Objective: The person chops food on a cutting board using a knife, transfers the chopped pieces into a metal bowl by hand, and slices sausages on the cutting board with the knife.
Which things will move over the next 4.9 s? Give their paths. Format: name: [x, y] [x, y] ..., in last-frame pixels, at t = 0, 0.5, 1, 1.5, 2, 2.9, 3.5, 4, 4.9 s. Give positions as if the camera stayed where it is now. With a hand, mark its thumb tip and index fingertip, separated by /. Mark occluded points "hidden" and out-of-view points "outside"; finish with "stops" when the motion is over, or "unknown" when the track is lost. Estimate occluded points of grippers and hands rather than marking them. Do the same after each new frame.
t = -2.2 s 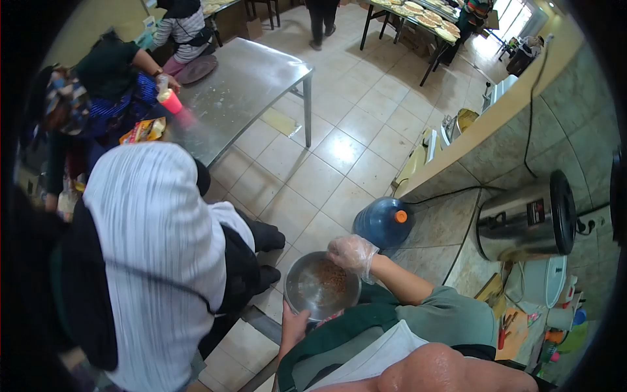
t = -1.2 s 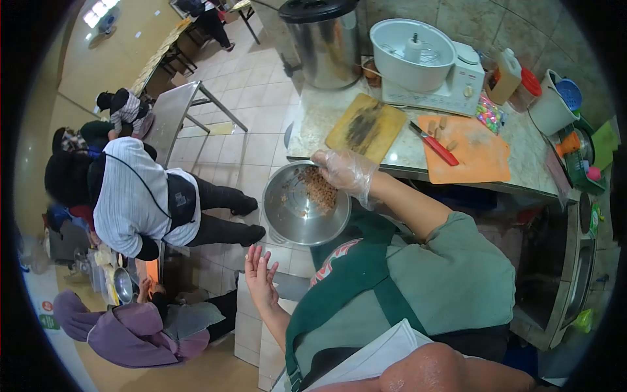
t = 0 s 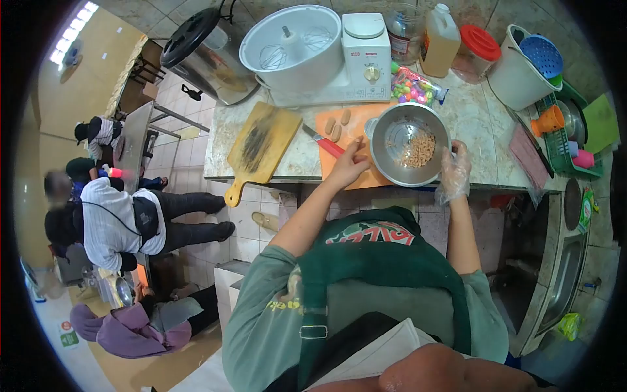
metal bowl: [409, 145] [410, 131] stops
red-handled knife: [324, 143] [324, 143] [324, 143] [324, 144] [285, 145] [259, 145] [271, 156] [261, 145] [263, 151]
sausage piece: [352, 144] [352, 144] [314, 142] [280, 140] [254, 142] [260, 140] [263, 140] stops
left hand: [367, 162]/[361, 138] [340, 170]/[341, 156] [363, 148]/[363, 145] [285, 142]/[280, 135] [257, 140]/[255, 142] [259, 146]/[260, 149] stops
right hand: [445, 150]/[449, 144] [440, 140]/[446, 135] [383, 184]/[379, 177] [342, 166]/[339, 154] [295, 160]/[292, 141] [269, 160]/[262, 142] [286, 178]/[278, 157] [271, 160]/[264, 142] [275, 167]/[268, 150]

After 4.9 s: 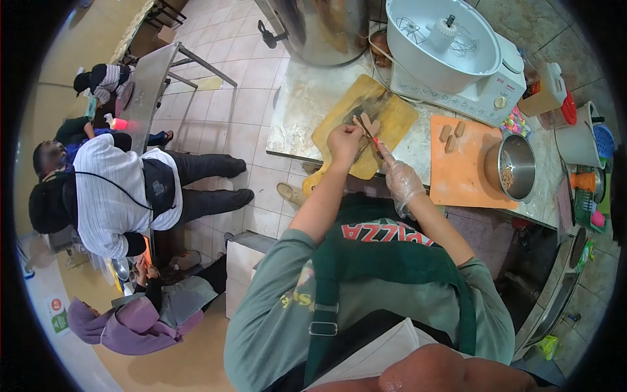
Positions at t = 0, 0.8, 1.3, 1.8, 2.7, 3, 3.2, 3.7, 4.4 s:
red-handled knife: [375, 141] [374, 147] [380, 159] [373, 139] [372, 140] [365, 132] [374, 149] [369, 141] [378, 151]
right hand: [388, 166]/[382, 142] [390, 182]/[381, 149] [397, 193]/[387, 159] [383, 168]/[378, 140] [385, 175]/[378, 143] [378, 165]/[370, 133] [383, 181]/[378, 150] [384, 173]/[373, 142] [391, 182]/[384, 153]

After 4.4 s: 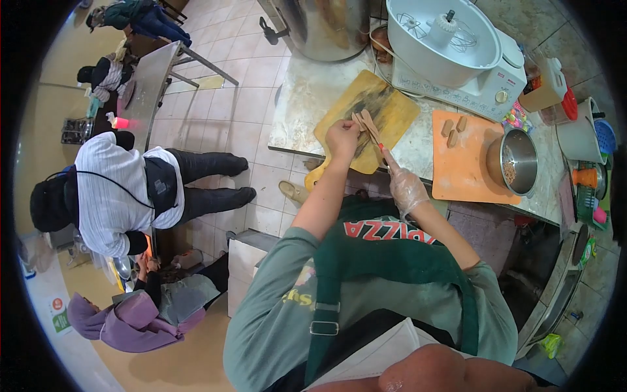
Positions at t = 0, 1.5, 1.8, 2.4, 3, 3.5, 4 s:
red-handled knife: [380, 146] [411, 148] [403, 146] [408, 145] [382, 152] [376, 142] [378, 139]
left hand: [354, 126]/[352, 126] [378, 132]/[368, 133] [354, 127]/[346, 125] [369, 117]/[361, 108] [345, 111]/[342, 104] [337, 134]/[329, 121] [350, 125]/[345, 117]
right hand: [394, 177]/[386, 148] [421, 176]/[419, 150] [413, 173]/[411, 147] [418, 176]/[416, 150] [396, 175]/[392, 152] [386, 164]/[382, 142] [387, 163]/[385, 140]

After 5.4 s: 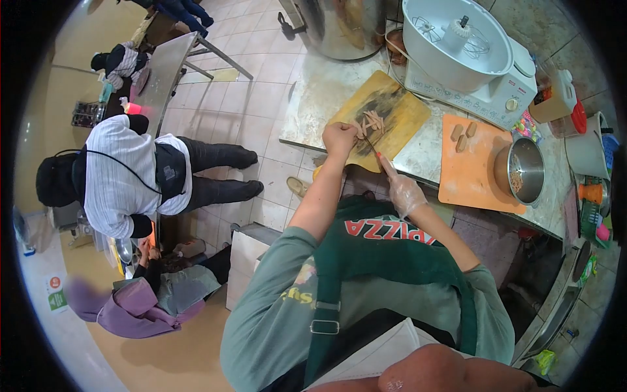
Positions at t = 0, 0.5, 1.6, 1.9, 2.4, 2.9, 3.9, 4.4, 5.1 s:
red-handled knife: [377, 153] [366, 139] [373, 152] [391, 155] [421, 145] [405, 135] [419, 135] [419, 137] [403, 130]
sausage piece: [369, 123] [369, 123] [368, 124] [369, 124] [380, 114] [382, 122] [387, 108] [388, 108] [383, 119]
left hand: [352, 129]/[349, 132] [353, 129]/[350, 131] [352, 131]/[349, 131] [355, 125]/[354, 124] [387, 117]/[375, 107] [389, 128]/[383, 113] [392, 112]/[384, 110] [394, 117]/[389, 114] [386, 119]/[380, 112]
right hand: [393, 185]/[385, 156] [384, 168]/[372, 139] [388, 181]/[381, 153] [402, 180]/[398, 154] [429, 173]/[428, 147] [416, 159]/[410, 136] [425, 161]/[424, 137] [425, 164]/[425, 140] [415, 158]/[407, 132]

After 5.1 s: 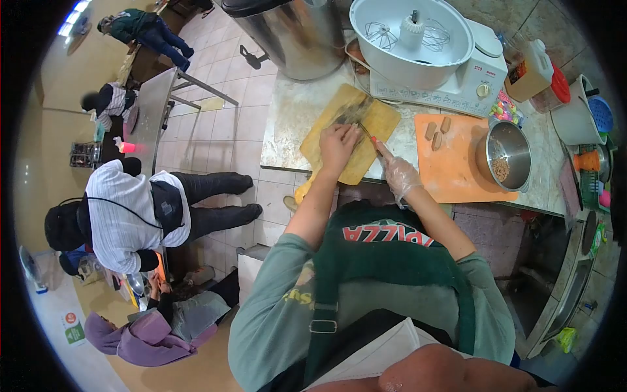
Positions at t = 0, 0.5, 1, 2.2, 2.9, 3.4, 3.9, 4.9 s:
red-handled knife: [372, 139] [369, 143] [378, 152] [364, 139] [364, 143] [361, 141] [371, 152] [357, 144]
left hand: [355, 132]/[349, 126] [355, 133]/[352, 128] [352, 133]/[350, 130] [354, 140]/[353, 132] [351, 140]/[351, 136] [350, 139]/[350, 137] stops
right hand: [389, 164]/[377, 141] [385, 169]/[376, 145] [393, 177]/[383, 152] [379, 164]/[369, 142] [376, 166]/[370, 143] [380, 170]/[367, 142] [391, 179]/[379, 152] [375, 173]/[363, 147]

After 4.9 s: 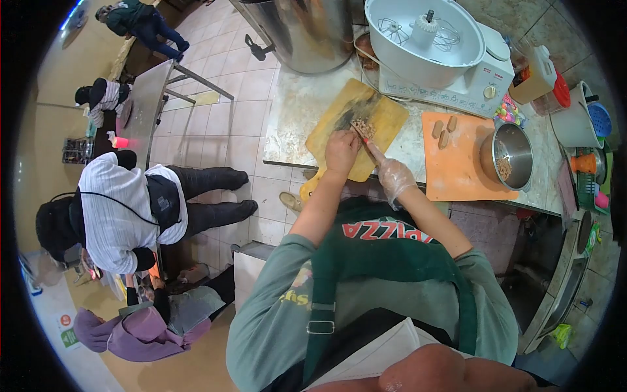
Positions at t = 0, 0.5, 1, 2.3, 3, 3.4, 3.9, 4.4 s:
red-handled knife: [365, 140] [370, 145] [376, 156] [374, 155] [371, 156] [369, 160] [364, 158] [364, 158]
left hand: [356, 138]/[355, 136] [355, 140]/[353, 138] [353, 139]/[352, 137] [351, 140]/[349, 139] [352, 147]/[352, 144] [346, 147]/[345, 147] stops
right hand: [383, 170]/[372, 143] [389, 174]/[377, 147] [396, 186]/[383, 156] [394, 188]/[382, 155] [392, 190]/[379, 156] [388, 190]/[375, 162] [384, 182]/[370, 157] [379, 177]/[366, 157]

